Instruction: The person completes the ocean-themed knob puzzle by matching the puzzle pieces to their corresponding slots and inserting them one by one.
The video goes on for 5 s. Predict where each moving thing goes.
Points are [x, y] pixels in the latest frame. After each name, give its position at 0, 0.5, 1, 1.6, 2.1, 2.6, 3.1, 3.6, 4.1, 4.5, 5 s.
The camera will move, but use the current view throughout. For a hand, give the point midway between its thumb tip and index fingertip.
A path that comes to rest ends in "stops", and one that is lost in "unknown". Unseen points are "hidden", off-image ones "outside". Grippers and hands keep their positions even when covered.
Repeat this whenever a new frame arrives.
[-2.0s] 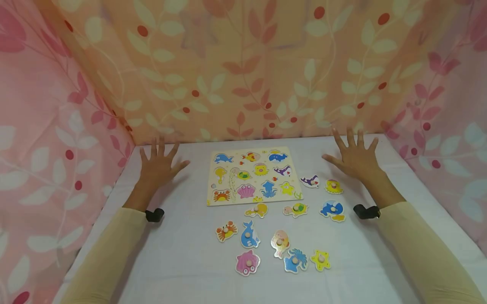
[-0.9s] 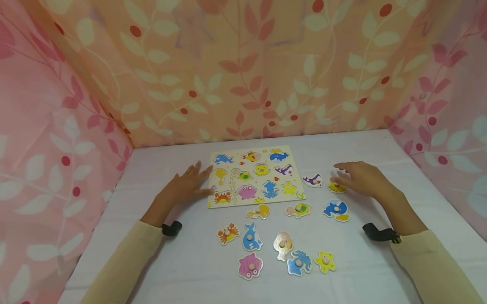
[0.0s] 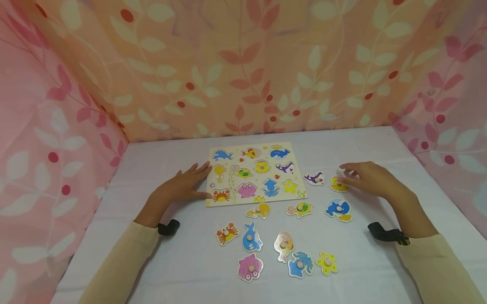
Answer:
round yellow fish puzzle piece: [339, 184] [339, 184] [339, 184] [339, 182] [339, 183] [339, 182] [332, 177] [317, 176] [302, 169] [287, 169] [275, 167]
right hand: [340, 176] [343, 180] [340, 184] [338, 183] [338, 182] [340, 180] [333, 176] [317, 174] [302, 168] [286, 169] [274, 167]

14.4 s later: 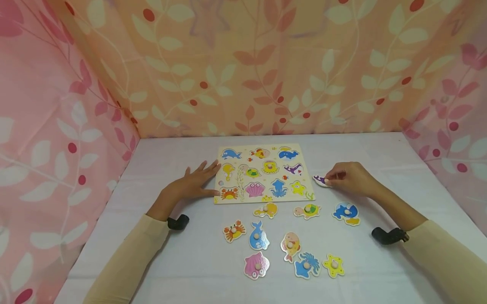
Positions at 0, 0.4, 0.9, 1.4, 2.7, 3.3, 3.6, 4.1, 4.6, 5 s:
purple whale puzzle piece: [323, 180] [318, 176] [305, 172] [295, 170] stops
right hand: [326, 182] [321, 178] [308, 173] [298, 171] [295, 172] [312, 172] [324, 179] [341, 198] [348, 212] [346, 215]

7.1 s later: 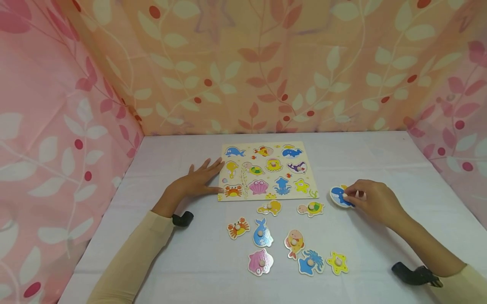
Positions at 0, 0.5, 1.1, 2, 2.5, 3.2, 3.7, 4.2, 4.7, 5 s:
blue and yellow whale puzzle piece: [342, 197] [333, 179] [319, 165] [301, 155] [294, 153] stops
right hand: [346, 199] [334, 182] [320, 166] [303, 154] [294, 151] stops

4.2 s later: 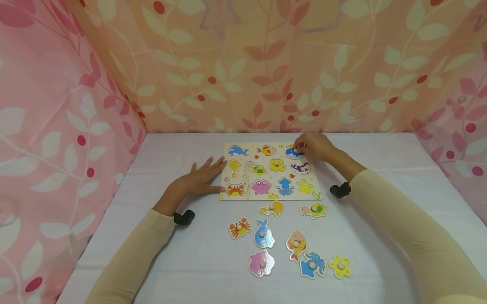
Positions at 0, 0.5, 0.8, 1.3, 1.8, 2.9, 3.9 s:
right hand: [295, 151] [295, 151] [295, 150] [295, 150] [297, 151] [317, 184] [317, 214]

